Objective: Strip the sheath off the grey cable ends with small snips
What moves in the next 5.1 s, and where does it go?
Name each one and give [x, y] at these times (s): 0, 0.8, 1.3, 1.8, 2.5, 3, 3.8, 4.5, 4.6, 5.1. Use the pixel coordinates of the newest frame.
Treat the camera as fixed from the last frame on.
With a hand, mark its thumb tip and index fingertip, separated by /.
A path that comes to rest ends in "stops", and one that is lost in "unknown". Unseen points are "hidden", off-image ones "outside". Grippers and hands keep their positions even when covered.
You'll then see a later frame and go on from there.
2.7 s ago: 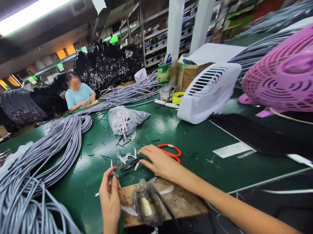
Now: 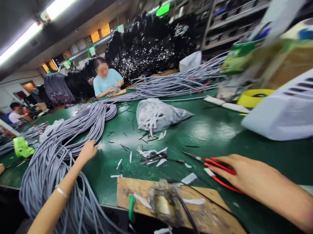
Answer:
red-handled scissors: [218, 170] [228, 173] stops
grey cable: hidden [112, 116] [149, 158] [146, 156] [139, 154] [140, 155] [140, 162] [138, 159] [138, 158] [142, 159]
left hand: [100, 147]/[101, 146] [114, 132]/[116, 136] [147, 159]/[157, 156] [148, 158]/[150, 157] [142, 156]/[143, 153] [141, 156]/[144, 155] [141, 161]/[146, 159] [138, 158]/[142, 153] [138, 158]/[142, 153] [141, 160]/[145, 153]
right hand: [208, 162]/[210, 167] [180, 152]/[174, 150] [153, 149]/[158, 161] [144, 144]/[147, 151] [147, 154]/[151, 168] [147, 153]/[149, 167] [148, 156]/[147, 165] [151, 154]/[151, 163] [152, 153]/[151, 162] [150, 152]/[151, 165]

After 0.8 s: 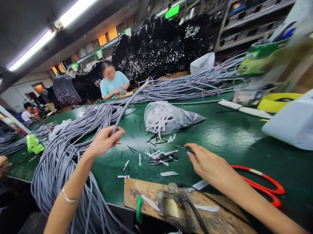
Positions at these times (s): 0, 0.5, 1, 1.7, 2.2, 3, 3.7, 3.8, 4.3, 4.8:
grey cable: [121, 116] [159, 158] [154, 157] [147, 155] [148, 155] [148, 163] [146, 159] [146, 158] [151, 159] [142, 161]
left hand: [124, 131]/[125, 136] [156, 159]/[166, 157] [156, 159]/[158, 158] [150, 157]/[151, 154] [150, 157]/[153, 156] [149, 162]/[154, 160] [147, 158]/[150, 154] [147, 158]/[150, 154] [149, 160]/[153, 154] [144, 155]/[149, 155]
right hand: [191, 155]/[183, 153] [163, 150]/[167, 162] [153, 145]/[155, 152] [155, 154]/[159, 169] [156, 154]/[158, 168] [157, 157]/[156, 166] [160, 155]/[159, 164] [161, 154]/[160, 163] [159, 153]/[160, 166] [157, 165]/[156, 175]

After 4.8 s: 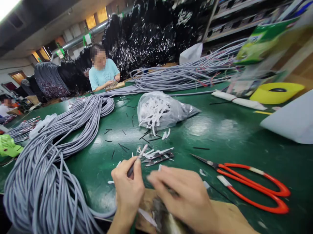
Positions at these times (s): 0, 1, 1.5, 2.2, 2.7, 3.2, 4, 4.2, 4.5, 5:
grey cable: [133, 168] [140, 167] [138, 163] [143, 166] [137, 165] [127, 155] [137, 162] [140, 163] [136, 169] [138, 168]
left hand: [136, 160]/[141, 159] [140, 162]/[145, 163] [142, 159]/[142, 173] [144, 161]/[141, 177] [135, 164]/[140, 169] [128, 154]/[131, 163] [142, 165]/[139, 164] [145, 168]/[144, 166] [140, 165]/[145, 164] [140, 164]/[143, 165]
right hand: [153, 178]/[150, 189] [154, 173]/[151, 184] [156, 158]/[152, 165] [154, 167]/[152, 176] [148, 165]/[148, 177] [153, 199]/[149, 204] [149, 160]/[147, 173] [148, 158]/[147, 171] [156, 191]/[148, 194] [163, 161]/[156, 167]

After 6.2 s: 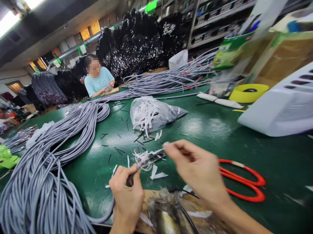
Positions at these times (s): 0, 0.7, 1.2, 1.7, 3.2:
grey cable: [134, 172] [137, 168] [132, 166] [138, 169] [129, 165]
left hand: [135, 169]/[139, 171] [133, 168]/[140, 169] [134, 167]/[135, 162] [136, 167]/[141, 179] [131, 169]/[135, 160]
right hand: [163, 143]/[174, 157] [141, 164]/[145, 173] [148, 171]/[140, 176] [142, 173]/[132, 152] [143, 169]/[137, 175]

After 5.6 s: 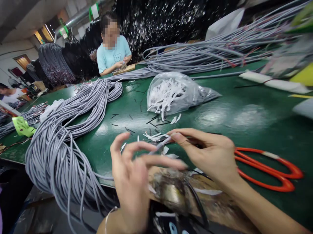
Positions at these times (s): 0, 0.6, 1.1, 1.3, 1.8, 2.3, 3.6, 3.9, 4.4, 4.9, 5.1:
grey cable: [161, 144] [163, 143] [169, 149] [170, 146] [165, 141] [154, 138] [167, 146] [162, 142] [162, 156] [147, 144] [145, 141]
right hand: [170, 133]/[167, 137] [170, 135]/[163, 140] [171, 135]/[177, 151] [173, 142]/[196, 159] [176, 133]/[181, 153] [160, 142]/[163, 161] [165, 137]/[178, 147] [163, 135]/[172, 146] [181, 146]/[172, 156] [157, 157]/[169, 173] [160, 152]/[160, 160]

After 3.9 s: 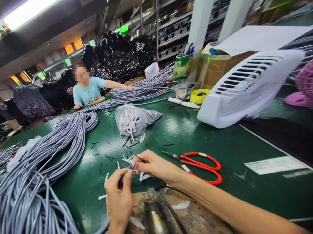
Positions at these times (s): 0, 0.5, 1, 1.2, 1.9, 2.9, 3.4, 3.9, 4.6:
small black snips: [139, 161] [139, 161] [139, 161] [139, 161] [142, 176] [121, 182] [124, 179] [137, 173] [138, 174]
grey cable: [131, 170] [136, 184] [122, 175] [122, 171] [112, 179] [118, 182] [117, 182] [123, 179] [120, 178]
left hand: [130, 171]/[135, 172] [135, 179]/[145, 180] [124, 173]/[128, 172] [123, 170]/[126, 168] [115, 179]/[113, 186] [118, 185]/[127, 197] [118, 184]/[126, 194] [126, 177]/[130, 176] [120, 168]/[122, 167]
right hand: [127, 165]/[140, 173] [143, 172]/[142, 183] [132, 187]/[146, 203] [137, 180]/[139, 189] [147, 161]/[136, 161] [123, 180]/[124, 189] [126, 176]/[128, 188] [126, 169]/[129, 179] [127, 170]/[127, 176]

